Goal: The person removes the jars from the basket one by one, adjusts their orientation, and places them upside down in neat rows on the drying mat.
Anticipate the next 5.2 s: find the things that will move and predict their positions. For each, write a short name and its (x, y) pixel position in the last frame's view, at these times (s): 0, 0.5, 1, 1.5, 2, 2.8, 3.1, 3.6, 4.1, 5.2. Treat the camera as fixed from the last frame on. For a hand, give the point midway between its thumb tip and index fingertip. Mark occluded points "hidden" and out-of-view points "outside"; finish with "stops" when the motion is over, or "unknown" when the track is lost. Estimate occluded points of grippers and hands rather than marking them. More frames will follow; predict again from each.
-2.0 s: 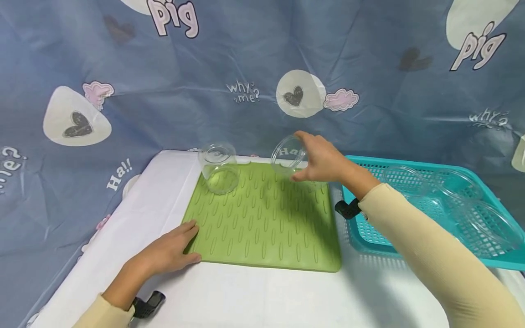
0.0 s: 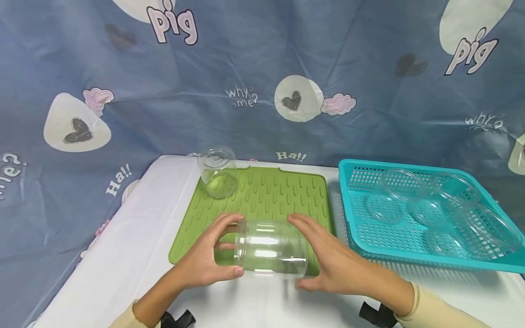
clear plastic jar: (272, 249) (271, 266) (272, 266) (301, 233) (306, 203) (292, 189) (281, 185) (278, 178) (272, 177) (265, 174)
left hand: (241, 243) (238, 256) (230, 262) (200, 244) stops
right hand: (285, 252) (287, 270) (291, 271) (317, 239) (317, 208) (293, 186) (284, 178) (276, 170) (271, 167) (261, 162)

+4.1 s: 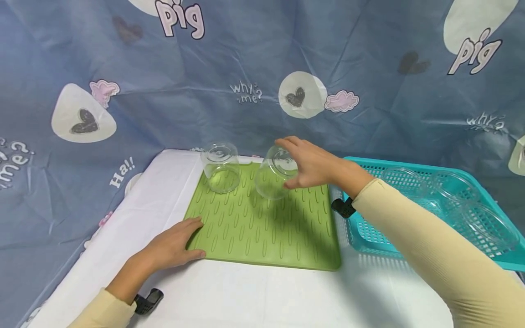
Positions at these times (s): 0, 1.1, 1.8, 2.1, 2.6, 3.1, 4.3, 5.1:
clear plastic jar: (276, 172) (267, 170) stops
right hand: (274, 163) (264, 157) (258, 157) (255, 158) (256, 158) (256, 158) (306, 185) (377, 166)

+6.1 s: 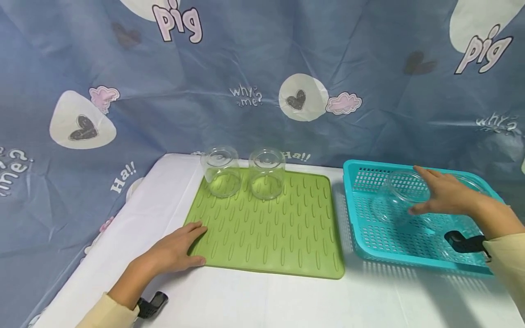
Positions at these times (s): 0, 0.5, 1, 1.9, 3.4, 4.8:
clear plastic jar: (399, 198) (399, 198) (389, 193) (404, 182) (379, 158) (287, 201)
right hand: (407, 187) (396, 183) (396, 183) (405, 170) (374, 145) (272, 198)

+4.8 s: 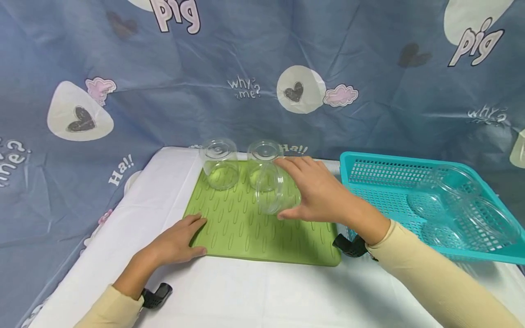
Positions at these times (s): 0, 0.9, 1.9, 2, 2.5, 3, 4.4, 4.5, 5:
clear plastic jar: (287, 190) (284, 193) (290, 199) (289, 200) (283, 206) (282, 208) (276, 221) (271, 220) (272, 217)
left hand: (201, 234) (201, 235) (248, 203) (254, 202) (263, 203) (263, 205) (241, 218) (239, 216) (239, 210)
right hand: (271, 189) (267, 195) (272, 200) (271, 201) (265, 211) (264, 212) (283, 223) (287, 221) (287, 214)

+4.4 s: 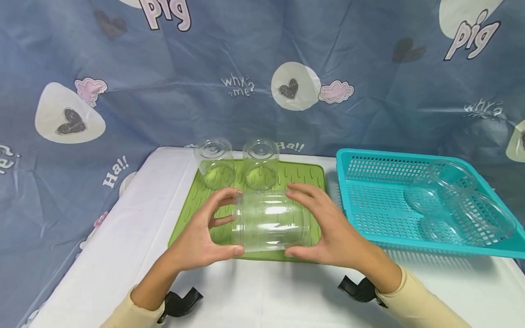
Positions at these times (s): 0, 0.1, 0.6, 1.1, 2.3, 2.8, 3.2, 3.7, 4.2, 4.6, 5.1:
clear plastic jar: (272, 220) (266, 220) (267, 217) (266, 218) (324, 183) (325, 173) (324, 171) (320, 168) (311, 162) (308, 160) (305, 161)
left hand: (236, 219) (234, 217) (234, 211) (233, 210) (197, 228) (194, 236) stops
right hand: (279, 222) (282, 221) (283, 214) (281, 217) (326, 182) (323, 167) (321, 165) (315, 162) (305, 154) (299, 152) (297, 152)

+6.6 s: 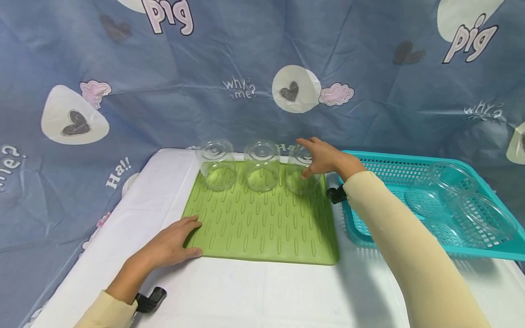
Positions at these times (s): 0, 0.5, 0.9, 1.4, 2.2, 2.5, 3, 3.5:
right hand: (293, 158) (293, 157) (298, 155) (338, 157) (432, 184) (446, 190) (461, 201) (484, 211)

